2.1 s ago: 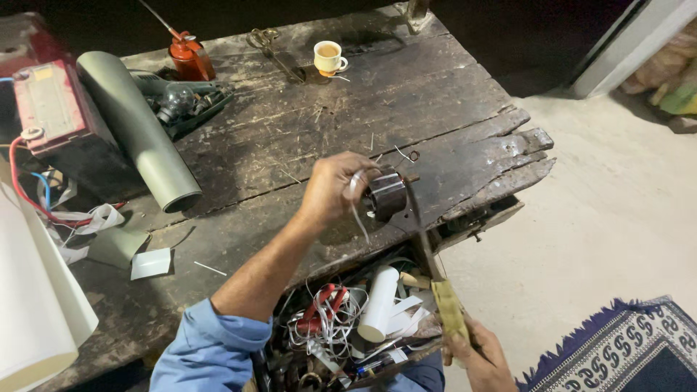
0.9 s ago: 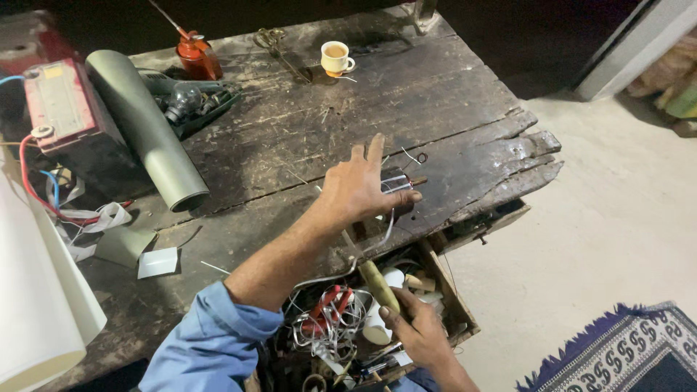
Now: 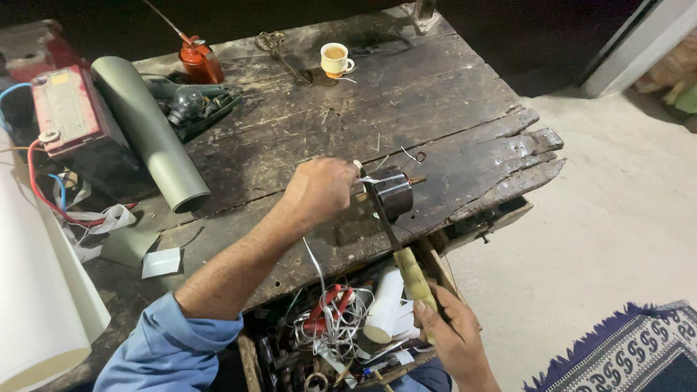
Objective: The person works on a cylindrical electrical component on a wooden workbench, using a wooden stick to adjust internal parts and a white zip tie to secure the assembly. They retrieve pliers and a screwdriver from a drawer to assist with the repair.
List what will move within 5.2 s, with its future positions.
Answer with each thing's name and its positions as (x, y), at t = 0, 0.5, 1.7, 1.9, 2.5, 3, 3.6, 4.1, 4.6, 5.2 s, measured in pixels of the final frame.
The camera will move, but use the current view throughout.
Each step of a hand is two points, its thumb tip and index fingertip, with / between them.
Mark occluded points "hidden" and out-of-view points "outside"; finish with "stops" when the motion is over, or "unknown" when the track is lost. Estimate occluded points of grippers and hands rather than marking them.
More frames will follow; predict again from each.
cylindrical metal motor rotor: (392, 192) (393, 192) (391, 195) (391, 195) (391, 195) (389, 188) (393, 229) (384, 226) (381, 223) (384, 217)
long blade with yellowish handle: (402, 252) (397, 221) (459, 156) stops
red-handled pliers: (326, 310) (326, 310) (326, 300) (303, 309) (352, 297) stops
tangled bundle of white cord: (337, 322) (337, 322) (341, 305) (320, 327) (344, 327) stops
white plastic cylinder: (383, 305) (383, 305) (388, 290) (389, 296) (405, 300) (412, 298) stops
white tying strip: (313, 258) (313, 273) hidden hidden hidden hidden hidden hidden hidden hidden
left hand: (349, 183)/(346, 180) (361, 185)/(359, 183) (342, 356)/(351, 318) (313, 374)/(322, 332) (323, 349)/(347, 314) (398, 207)/(374, 163) (386, 259)/(403, 200) (375, 252)/(395, 218) (367, 236)/(405, 201) (363, 234)/(401, 202)
right hand: (421, 301)/(412, 288) (425, 269)/(417, 252) (374, 354)/(366, 327) (374, 355)/(367, 332) (382, 295)/(388, 278) (442, 251)/(440, 241) (461, 276)/(455, 270) (457, 271)/(448, 257) (420, 262)/(413, 244) (416, 268)/(425, 254)

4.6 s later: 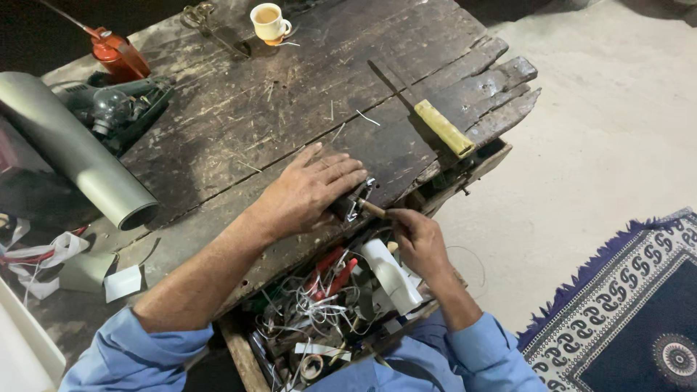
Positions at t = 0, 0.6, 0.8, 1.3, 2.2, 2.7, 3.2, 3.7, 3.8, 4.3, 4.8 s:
red-handled pliers: (329, 277) (329, 277) (329, 277) (329, 277) (355, 296) (352, 293) (337, 296) (351, 301) (352, 297) (372, 303) (376, 294)
tangled bundle of white cord: (321, 306) (321, 306) (321, 306) (321, 306) (334, 295) (312, 301) (306, 308) (325, 299) (328, 294) (327, 313) (330, 303)
left hand: (334, 214)/(365, 171) (331, 212)/(361, 172) (335, 212)/(359, 176) (335, 215)/(359, 182) (384, 350)/(385, 308) (350, 360)/(357, 337) (321, 338)/(308, 315) (343, 325)/(338, 287) (334, 314)/(334, 284) (311, 319)/(312, 300) (313, 300)/(314, 303)
right hand: (398, 228)/(389, 211) (391, 238)/(400, 221) (373, 222)/(370, 226) (399, 228)/(390, 231) (397, 363)/(396, 350) (410, 358)/(407, 346) (350, 291)/(351, 282) (372, 305)/(365, 294) (375, 300)/(371, 289) (392, 306)/(393, 295) (392, 299)/(398, 290)

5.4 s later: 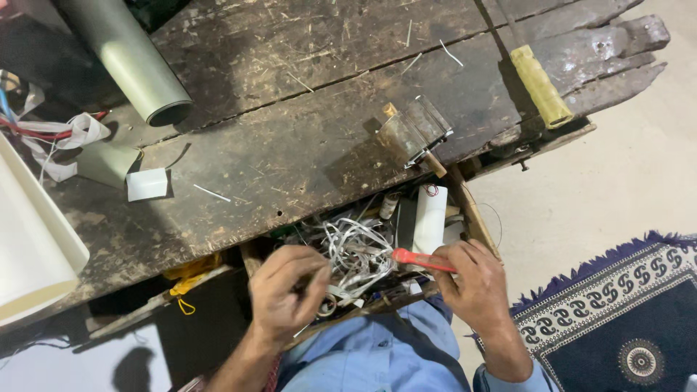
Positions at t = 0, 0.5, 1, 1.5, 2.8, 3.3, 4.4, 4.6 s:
red-handled pliers: (409, 258) (409, 260) (412, 257) (520, 246) (458, 32) stops
green-handled screwdriver: hidden hidden hidden hidden hidden hidden (277, 272) (195, 233)
tangled bundle of white cord: (354, 256) (360, 256) (353, 249) (323, 254) (317, 281) stops
left hand: (327, 271)/(323, 263) (337, 240)/(337, 244) (344, 257)/(329, 229) (379, 295)/(376, 281) (317, 331)/(330, 309) (284, 234)/(282, 232) (240, 331)/(243, 311) (97, 348)/(133, 310)
right hand: (438, 267)/(441, 257) (441, 270)/(439, 258) (420, 269)/(422, 262) (523, 279)/(538, 263) (364, 215)/(360, 204) (374, 217)/(377, 211) (367, 218)/(368, 216) (360, 230)/(353, 217)

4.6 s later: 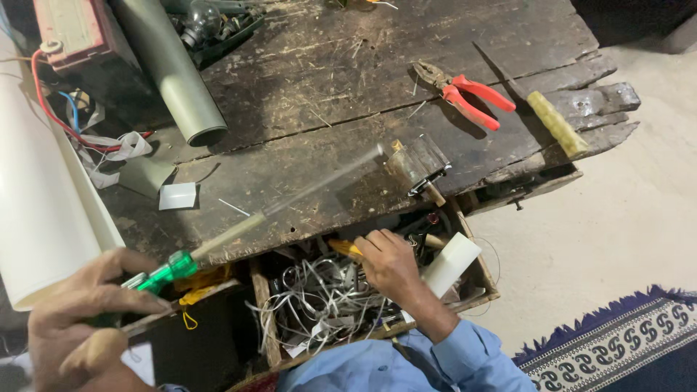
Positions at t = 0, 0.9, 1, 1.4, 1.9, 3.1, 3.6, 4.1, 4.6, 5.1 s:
cylindrical metal motor rotor: (417, 164) (417, 164) (417, 164) (417, 164) (417, 164) (417, 164) (417, 164) (417, 164) (420, 165) (327, 200)
yellow-handled pliers: (346, 248) (455, 109) (452, 104) stops
green-handled screwdriver: (223, 238) (339, 92) stops
wooden drawer full of tools: (369, 285) (369, 285) (369, 285) (369, 285) (369, 285) (354, 242) (357, 231) stops
tangled bundle of white cord: (321, 297) (310, 279) (349, 275) (357, 263) (331, 258) hidden hidden hidden hidden hidden
white plastic cylinder: (450, 266) (450, 266) (450, 266) (433, 240) (318, 302) hidden hidden hidden hidden hidden
left hand: (127, 333)/(159, 305) (375, 335)/(383, 285) (349, 349)/(352, 295) (342, 274)/(342, 268) (334, 311)/(335, 287) (315, 262)/(290, 212) (310, 204)/(295, 192) (320, 198)/(311, 177) (408, 179)/(460, 138) (319, 238)/(333, 162)
right hand: (364, 257)/(359, 243) (489, 131)/(501, 115) (485, 177)/(505, 161) (403, 286)/(409, 253) (334, 312)/(316, 301) (374, 235)/(377, 230) (428, 232)/(444, 243) (431, 216)/(442, 206) (434, 200)/(436, 175) (371, 214)/(380, 211)

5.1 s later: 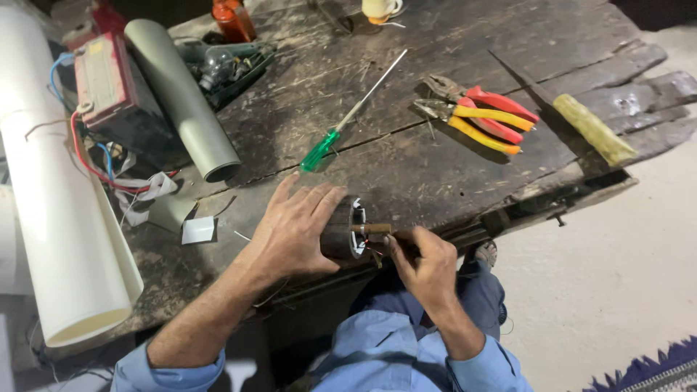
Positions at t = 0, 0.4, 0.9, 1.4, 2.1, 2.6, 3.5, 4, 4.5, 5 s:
cylindrical metal motor rotor: (340, 228) (347, 224) (346, 223) (346, 209) (346, 209) (349, 209) (351, 216) stops
left hand: (336, 266)/(344, 189) (340, 259)/(357, 181) (345, 254)/(352, 174) (368, 265)/(374, 222) (401, 296)/(391, 283) (387, 277)/(383, 264) (338, 223)/(318, 177) (324, 205)/(339, 171) (316, 214)/(333, 181) (315, 237)/(311, 211)
right hand: (390, 239)/(399, 235) (395, 245)/(398, 235) (399, 247)/(398, 231) (407, 287)/(401, 268) (444, 306)/(448, 304) (398, 223)/(400, 223) (390, 210)/(392, 208) (383, 212)/(388, 208) (387, 236)/(386, 210) (385, 238)/(378, 214)

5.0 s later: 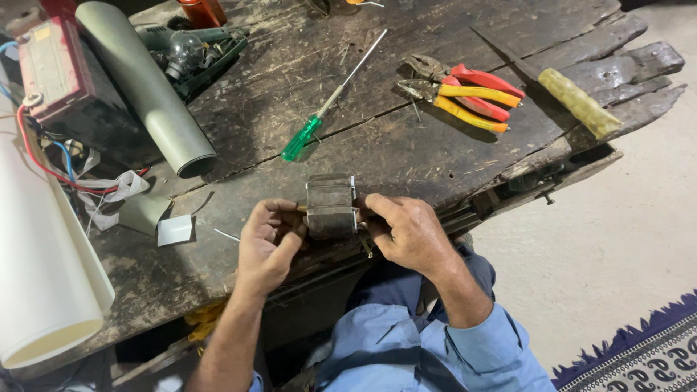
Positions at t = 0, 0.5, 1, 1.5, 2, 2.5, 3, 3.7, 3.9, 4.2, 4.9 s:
cylindrical metal motor rotor: (331, 207) (333, 204) (334, 204) (348, 201) (355, 192) (357, 190) (358, 184) (355, 189) stops
left hand: (301, 230)/(295, 204) (299, 229)/(284, 207) (284, 226)/(288, 211) (308, 245)/(298, 234) (312, 237)/(296, 214) (297, 210)/(299, 191) (301, 213)/(301, 190) (313, 227)/(307, 204) (309, 224)/(303, 200) (305, 217)/(305, 190) (310, 213)/(314, 191)
right hand: (374, 227)/(366, 202) (373, 220)/(370, 210) (365, 212)/(363, 201) (379, 204)/(370, 190) (390, 193)/(364, 177) (388, 188)/(374, 179) (388, 181)/(379, 165) (376, 175)/(349, 146) (363, 176)/(345, 154) stops

